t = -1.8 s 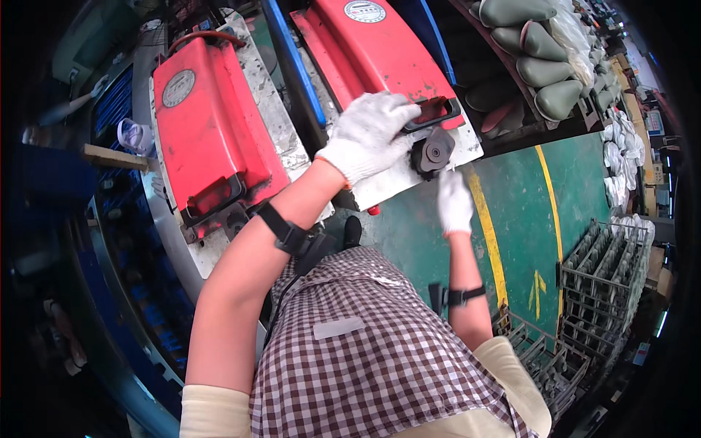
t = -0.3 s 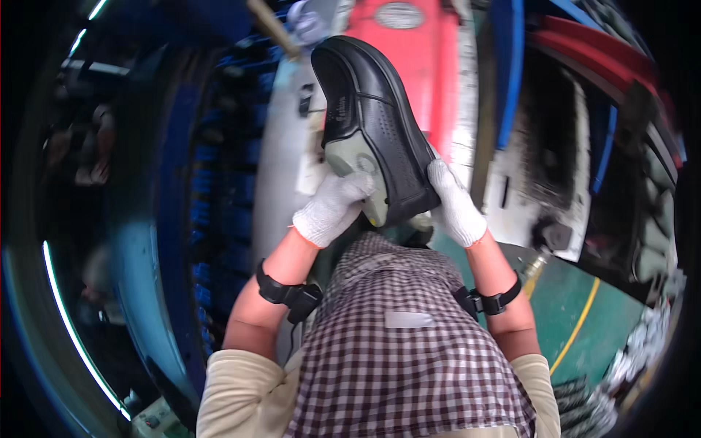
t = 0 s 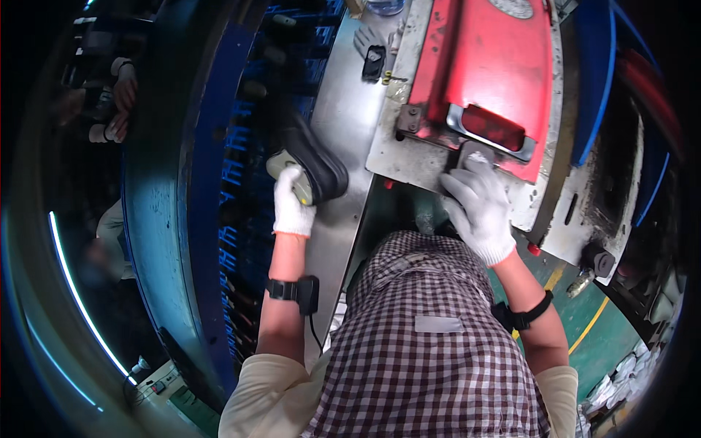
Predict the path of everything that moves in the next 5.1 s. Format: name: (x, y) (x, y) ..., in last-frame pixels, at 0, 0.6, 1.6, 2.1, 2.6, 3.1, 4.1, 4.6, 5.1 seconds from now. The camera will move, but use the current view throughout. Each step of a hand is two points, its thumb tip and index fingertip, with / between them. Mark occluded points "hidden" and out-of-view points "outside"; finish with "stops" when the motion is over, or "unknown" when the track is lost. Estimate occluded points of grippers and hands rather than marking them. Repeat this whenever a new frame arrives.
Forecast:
black shoe on a last: (307, 159) (247, 126) (250, 116) stops
black shoe on a last: hidden hidden (300, 196) (607, 168) (618, 154) (618, 192) hidden hidden hidden
red press lid: (648, 93) (648, 93) (648, 93) (648, 93) hidden (665, 176) (620, 150) (630, 152) (630, 152)
metal cam latch with brass handle: (475, 160) (475, 160) (475, 160) (475, 160) (475, 160) (475, 160) (475, 160) (475, 160) (470, 182)
left hand: (295, 169)/(296, 162) (253, 130)/(243, 135) (288, 231)/(303, 196) (590, 177)/(537, 59) unknown
right hand: (447, 202)/(447, 177) (464, 213)/(454, 193) (417, 209)/(409, 183) (596, 218)/(619, 180) (605, 175)/(625, 157) (632, 224)/(639, 218) (597, 298)/(592, 287) (508, 208)/(509, 204) (468, 199)/(472, 200)

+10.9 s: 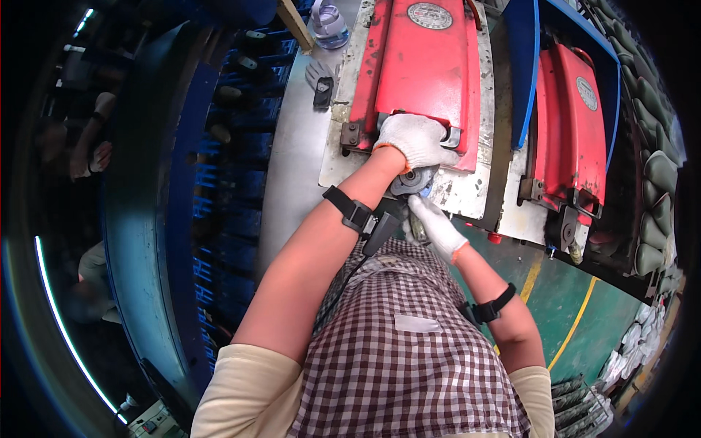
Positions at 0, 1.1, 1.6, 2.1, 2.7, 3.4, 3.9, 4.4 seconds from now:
black shoe on a last: hidden (424, 101) (412, 69) (258, 180) (215, 172) hidden hidden hidden
black shoe on a last: hidden hidden hidden hidden hidden (242, 203) (424, 68) (419, 76)
red press lid: (422, 68) (485, 56) (507, 3) (507, 3) (507, 3) (507, 3) (507, 3) (457, 18)
left hand: (454, 161)/(431, 146) (490, 16)/outside (348, 130)/(339, 93) (248, 177)/(251, 174) (206, 189)/(194, 202) (233, 224)/(250, 201) (268, 53)/(191, 7) outside
right hand: (408, 198)/(405, 212) (416, 124)/(434, 113) (429, 89)/(437, 74) (397, 159)/(400, 134) (419, 168)/(417, 157) (381, 179)/(384, 158) (410, 77)/(436, 54) (419, 89)/(440, 71)

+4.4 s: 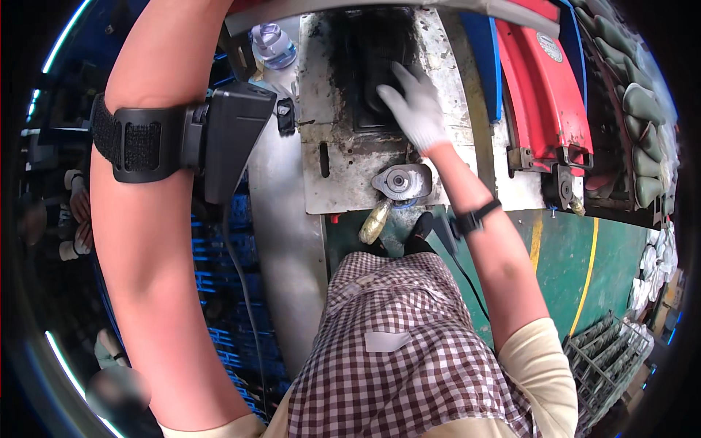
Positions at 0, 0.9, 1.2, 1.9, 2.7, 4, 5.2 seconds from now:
black shoe on a last: hidden hidden hidden hidden (542, 125) (197, 232) hidden
red press lid: (545, 90) (545, 90) (545, 90) (561, 87) (631, 59) stops
red press lid: (405, 4) (376, 68) (384, 63) (384, 70) stops
left hand: outside (418, 151)/(398, 144) (424, 126)/(410, 126) (564, 179)/(587, 159) (579, 60)/(536, 10) (198, 238)/(192, 249) (424, 209)/(364, 138)
right hand: (383, 89)/(400, 63) (385, 213)/(378, 225) (503, 190)/(497, 185) (554, 206)/(561, 197) (569, 139)/(549, 127) (421, 198)/(408, 180) (450, 213)/(455, 135)

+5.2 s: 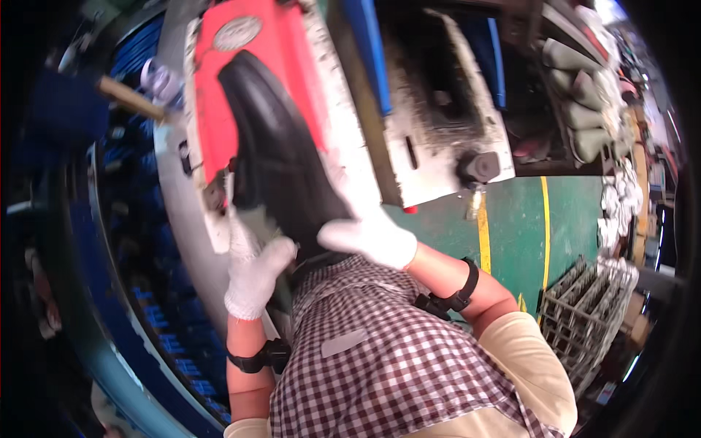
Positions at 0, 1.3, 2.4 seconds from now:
black shoe on a last: (279, 164) (508, 98) hidden
red press lid: (570, 33) (571, 61) (461, 63)
left hand: (289, 243)/(232, 180) (558, 51)/(572, 19) (441, 159)/(465, 146)
right hand: (318, 240)/(317, 154) (503, 147)/(506, 138) (518, 170)/(522, 162)

